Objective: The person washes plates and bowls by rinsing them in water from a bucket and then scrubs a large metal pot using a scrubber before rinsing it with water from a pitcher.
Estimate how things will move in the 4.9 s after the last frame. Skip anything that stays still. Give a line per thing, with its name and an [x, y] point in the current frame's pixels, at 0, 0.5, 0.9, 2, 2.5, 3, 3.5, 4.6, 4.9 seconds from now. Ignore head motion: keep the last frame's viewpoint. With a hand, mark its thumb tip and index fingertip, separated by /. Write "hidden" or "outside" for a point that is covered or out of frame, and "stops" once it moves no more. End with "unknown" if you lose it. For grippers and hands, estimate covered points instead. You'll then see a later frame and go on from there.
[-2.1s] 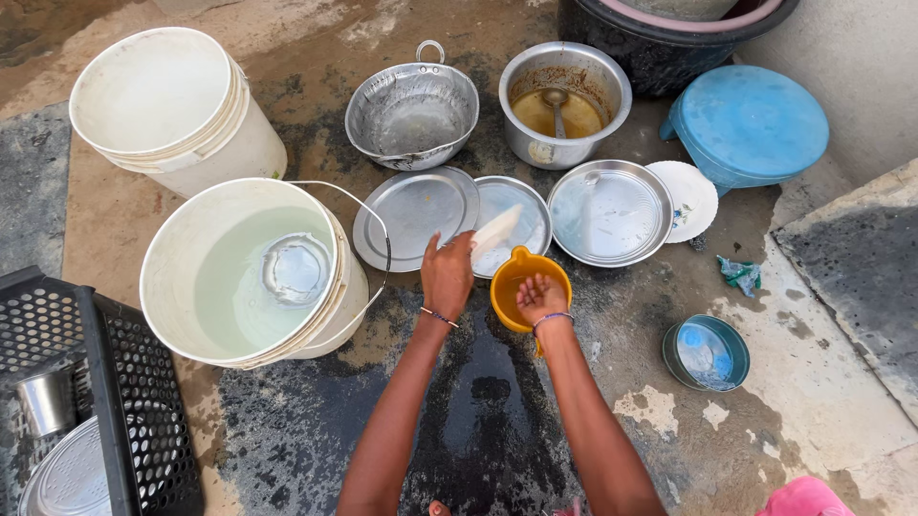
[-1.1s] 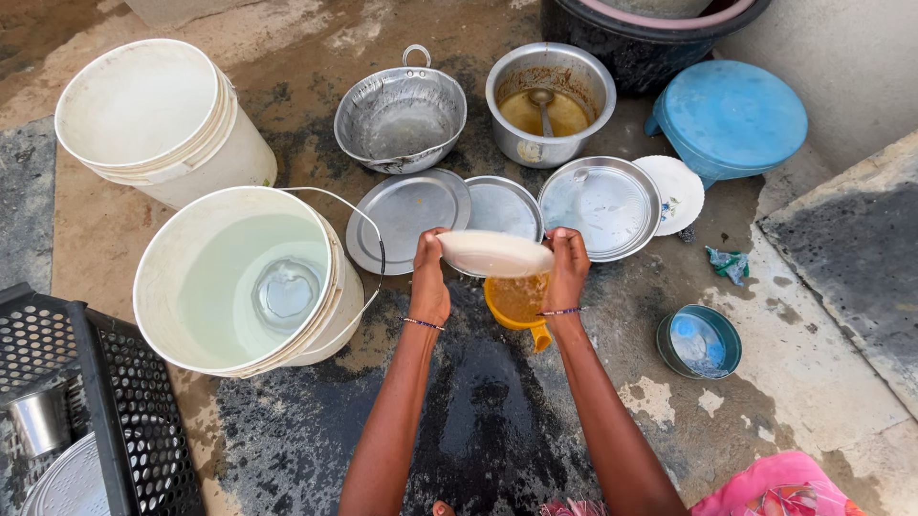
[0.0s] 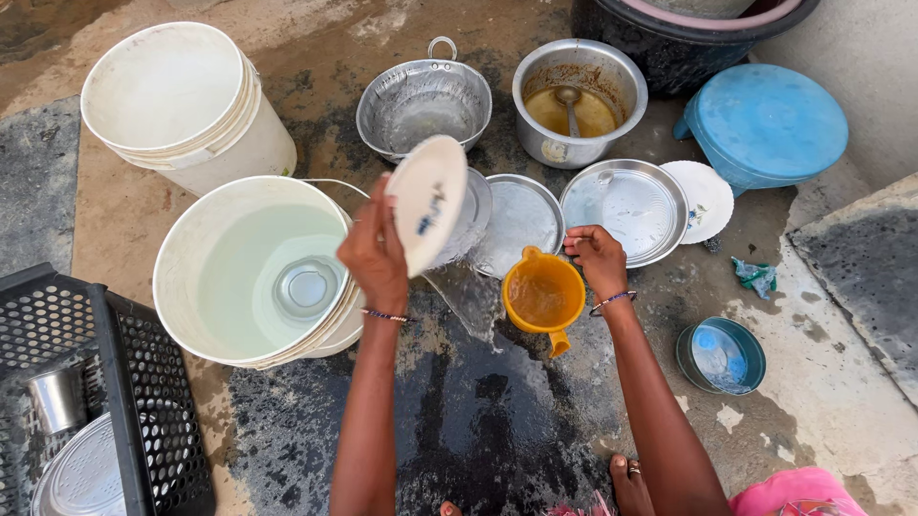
white plate with blue flowers: [426, 204] [303, 256] [309, 275] stops
large flat steel plate: [470, 218] [470, 218] [426, 201] hidden hidden [719, 275] [762, 241] [591, 256] [600, 239]
left hand: [387, 203]/[379, 183] [304, 233]/[294, 209] [443, 260]/[439, 238] unknown
right hand: [579, 239]/[571, 233] [500, 233]/[502, 241] [477, 218]/[479, 225] unknown

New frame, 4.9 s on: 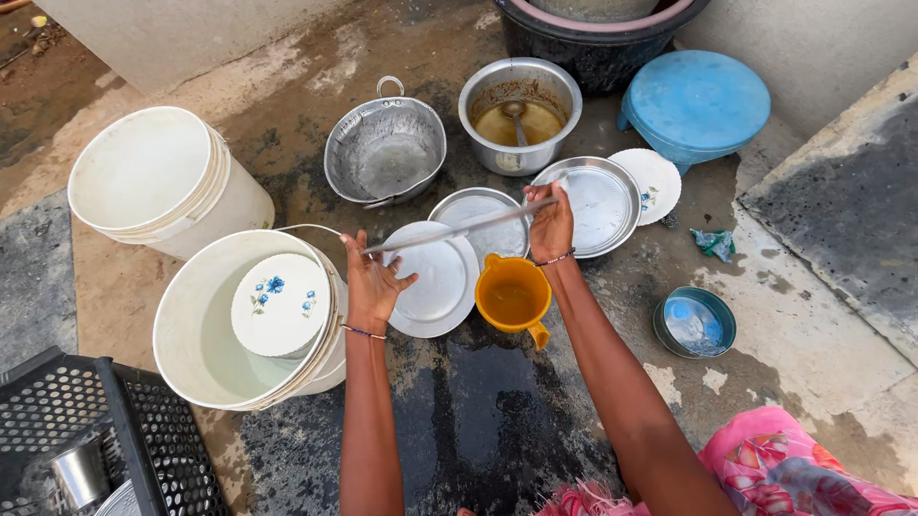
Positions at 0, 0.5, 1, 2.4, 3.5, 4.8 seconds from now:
white plate with blue flowers: [280, 304] [280, 304] [280, 304] [244, 313] [112, 469] [112, 469]
large flat steel plate: [459, 228] [393, 259] [428, 257] [495, 221] [463, 204] [458, 171]
left hand: [356, 250]/[376, 239] [333, 256]/[336, 244] [360, 252]/[362, 242] [194, 314]/[190, 298] [292, 240]/[319, 245] [279, 237]/[311, 239]
right hand: [560, 188]/[542, 198] [530, 265]/[517, 262] [407, 234]/[405, 199] [567, 218]/[570, 217] [537, 215]/[540, 209] [520, 175]/[527, 159]

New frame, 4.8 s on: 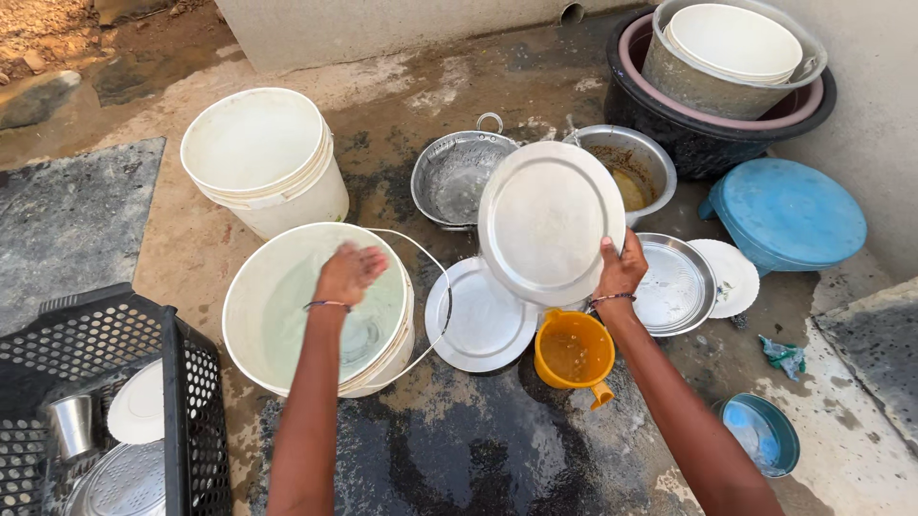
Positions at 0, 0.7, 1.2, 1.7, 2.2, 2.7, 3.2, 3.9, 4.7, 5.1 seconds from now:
large flat steel plate: [551, 222] [208, 345] outside [119, 478] stops
smaller flat steel plate: [480, 314] [480, 314] [480, 314] [480, 314] [480, 314] [480, 314] [480, 314] [505, 254] [514, 258] [502, 282]
small steel bowl: [359, 338] [359, 338] [359, 338] [348, 351] [346, 334] [158, 292] [159, 344] [162, 439] stops
left hand: [352, 237]/[380, 246] [293, 238]/[275, 230] [39, 447]/[33, 450] [353, 318]/[340, 310] [330, 318]/[323, 316] [159, 344]/[151, 314] [318, 306]/[314, 288] [485, 250]/[477, 237] [435, 238]/[443, 250] [455, 254]/[457, 240]
right hand: [601, 239]/[611, 226] [526, 267]/[520, 253] [448, 321]/[441, 314] [397, 372]/[394, 355] [391, 370]/[380, 346] [441, 334]/[432, 317] [536, 385]/[539, 371] [572, 323]/[563, 314] [599, 227]/[580, 241] [597, 314]/[585, 308]

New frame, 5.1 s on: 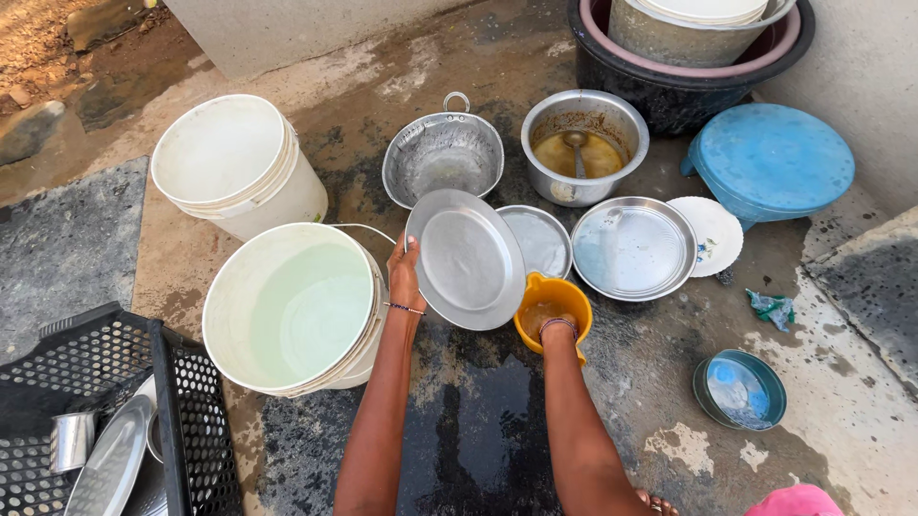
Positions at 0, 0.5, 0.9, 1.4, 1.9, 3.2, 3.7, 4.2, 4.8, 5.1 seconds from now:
smaller flat steel plate: [465, 259] [472, 268] [453, 245] [486, 233] [471, 232] [261, 309] [94, 478] [96, 490] [98, 504] [98, 504]
left hand: [414, 238]/[417, 225] [411, 250]/[415, 236] [357, 240]/[369, 236] [449, 244]/[459, 243] [411, 204]/[414, 212] [228, 314]/[210, 294] [118, 449]/[81, 458] [183, 372]/[128, 370] [333, 310]/[312, 303] [300, 300]/[282, 303]
right hand: [567, 279]/[556, 274] [451, 242]/[459, 207] [505, 279]/[499, 260] [541, 248]/[543, 236] [551, 268]/[547, 262] [538, 296]/[531, 293] [610, 273]/[609, 266] [653, 263]/[673, 257] [607, 224]/[615, 206] [598, 242]/[602, 226]

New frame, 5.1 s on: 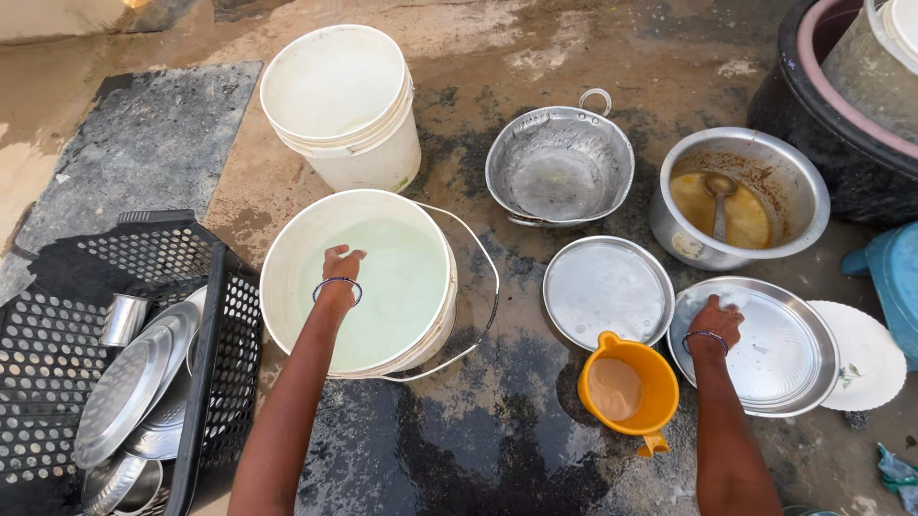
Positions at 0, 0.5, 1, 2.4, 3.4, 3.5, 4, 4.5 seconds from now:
deep steel plate: [753, 345] [753, 345] [753, 345] [750, 345] [591, 256] [601, 262] [619, 276] [645, 339]
small steel spoon: hidden [716, 275] [524, 282] hidden hidden hidden hidden hidden
left hand: [363, 253]/[344, 247] [354, 250]/[342, 251] [494, 260]/[507, 264] [156, 311]/[158, 303] [400, 202]/[398, 200] [358, 235]/[345, 238] [545, 240]/[529, 219] [569, 277]/[564, 266]
right hand: [702, 310]/[714, 295] [701, 277]/[705, 279] [536, 285]/[529, 284] [708, 377]/[707, 373] [664, 254]/[658, 251] [654, 256]/[653, 252] [597, 330]/[588, 324] [579, 310]/[593, 266]

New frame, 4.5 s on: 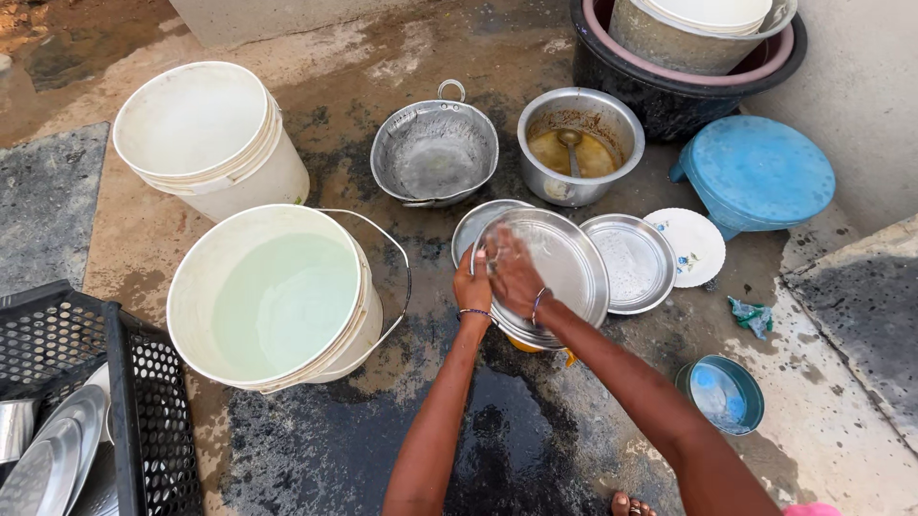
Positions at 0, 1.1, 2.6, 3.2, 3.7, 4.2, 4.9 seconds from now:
deep steel plate: [542, 275] [531, 243] [473, 209] [478, 210] [492, 217] [495, 213] [91, 291]
steel plate with narrow raised rim: [478, 228] [478, 228] [478, 228] [478, 228] [478, 228] [478, 228] [505, 252]
left hand: [476, 252]/[470, 245] [482, 259]/[481, 264] [397, 179]/[419, 187] [377, 211]/[400, 222] [325, 230]/[348, 244] [454, 261]/[427, 245] [82, 345]/[65, 301]
right hand: [489, 274]/[491, 235] [531, 134]/[524, 147] [547, 194]/[534, 192] [484, 262]/[476, 262] [506, 275]/[502, 277] [516, 276]/[515, 275] [476, 298]/[481, 294]

